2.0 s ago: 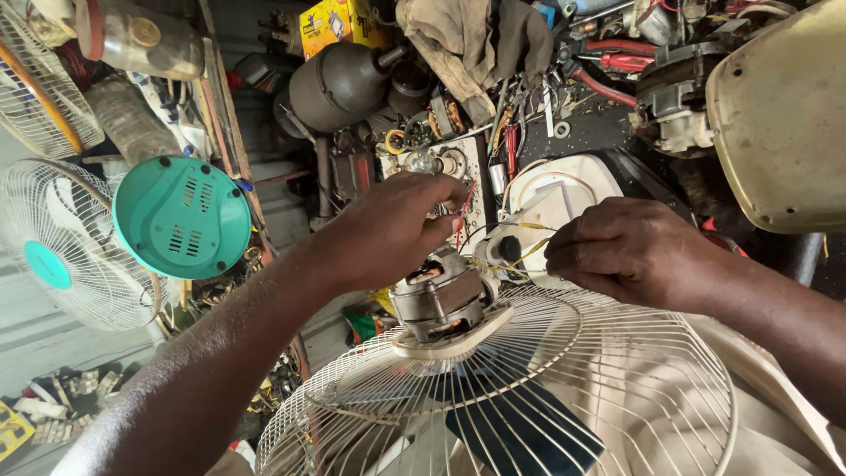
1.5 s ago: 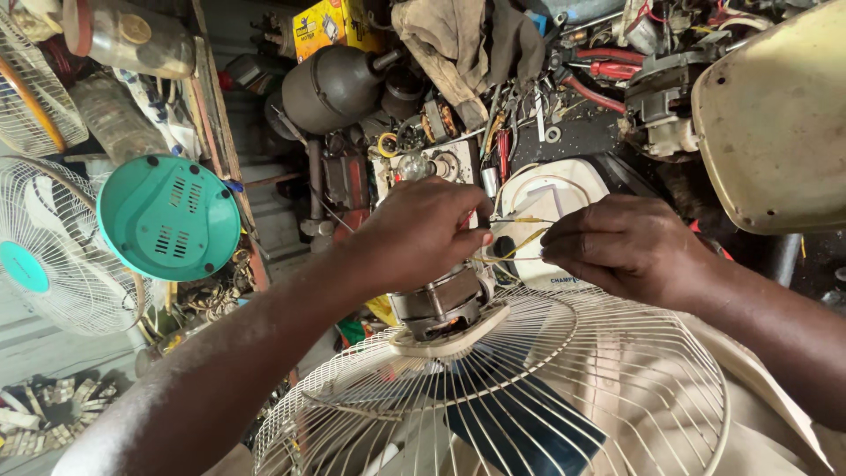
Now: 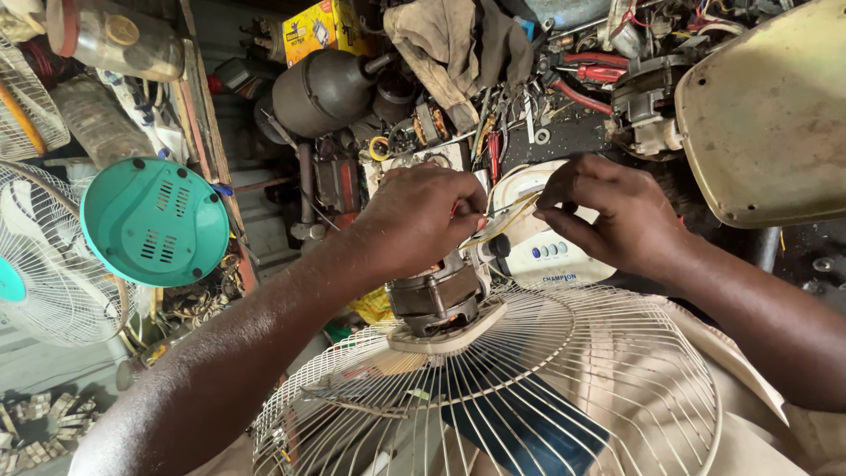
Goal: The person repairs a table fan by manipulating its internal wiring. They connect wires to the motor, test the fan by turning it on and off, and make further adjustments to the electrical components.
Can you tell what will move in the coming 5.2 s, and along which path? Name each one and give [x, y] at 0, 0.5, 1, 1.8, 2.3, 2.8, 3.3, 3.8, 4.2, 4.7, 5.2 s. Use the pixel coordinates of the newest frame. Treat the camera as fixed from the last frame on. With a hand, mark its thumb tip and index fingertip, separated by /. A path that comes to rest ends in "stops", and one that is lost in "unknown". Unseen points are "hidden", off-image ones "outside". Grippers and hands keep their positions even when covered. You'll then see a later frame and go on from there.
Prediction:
yellow and black wire bunch: [516, 209] [508, 208] [503, 213] [500, 216] [500, 221] [503, 221] [506, 218] [508, 221] [510, 221] [527, 222] [539, 219]
left hand: [483, 225]/[473, 215] [480, 239]/[476, 229] [458, 238]/[457, 209] [440, 219]/[444, 197] [422, 211]/[427, 190] [415, 212]/[420, 190] [425, 206]/[416, 195] [441, 207]/[441, 177] [451, 201]/[454, 168] [489, 267]/[501, 238] [525, 251]/[521, 219]
right hand: [544, 218]/[548, 205] [530, 211]/[537, 192] [533, 208]/[542, 193] [529, 211]/[531, 196] [536, 221]/[535, 202] [539, 227]/[538, 211] [536, 227]/[537, 213] [540, 229]/[541, 215] [539, 229]/[543, 215] [549, 237]/[551, 219] [556, 237]/[556, 217]

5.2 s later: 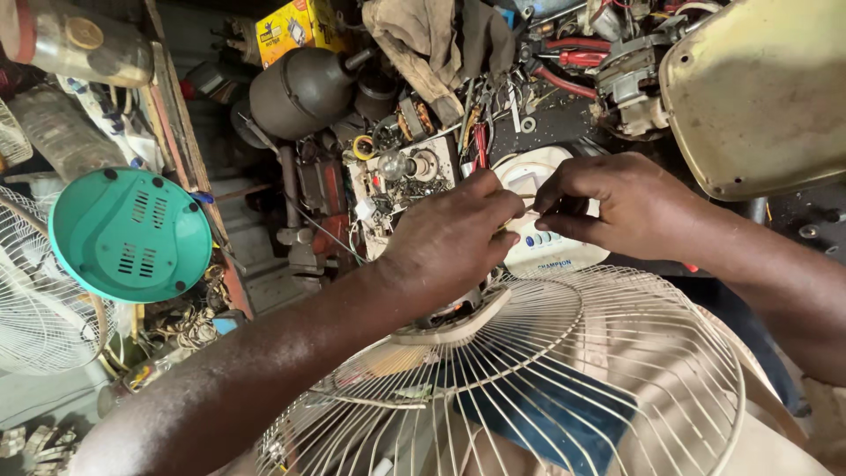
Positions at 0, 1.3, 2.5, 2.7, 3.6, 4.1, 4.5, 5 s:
yellow and black wire bunch: [527, 210] [543, 206] [529, 192] [525, 185] [546, 190] [548, 201] [546, 194] [538, 196]
left hand: [516, 243]/[509, 212] [528, 226]/[523, 217] [467, 195]/[465, 177] [456, 196]/[452, 159] [504, 225]/[514, 208] [522, 219]/[526, 205] [523, 217]/[526, 200] [533, 215]/[524, 199]
right hand: [546, 227]/[544, 207] [571, 229]/[567, 213] [574, 211]/[568, 200] [590, 212]/[585, 193] [596, 227]/[574, 217] [583, 231]/[568, 225] [578, 220]/[561, 214] [571, 221]/[560, 212]

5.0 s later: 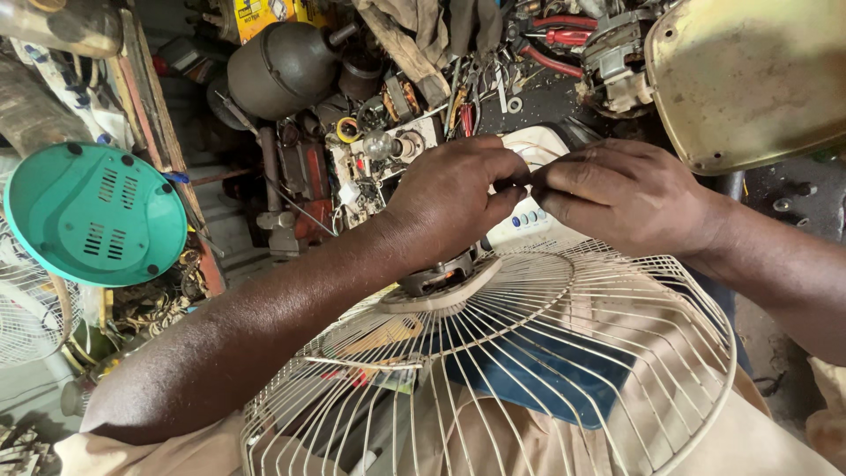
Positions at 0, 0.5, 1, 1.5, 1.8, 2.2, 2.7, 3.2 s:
right hand: [561, 206]/[551, 196] [548, 196]/[544, 166] [552, 203]/[541, 180] [564, 195]/[546, 178] [567, 187]/[557, 173] [546, 199]/[563, 176] [556, 175]/[571, 177] [570, 192]/[554, 186]

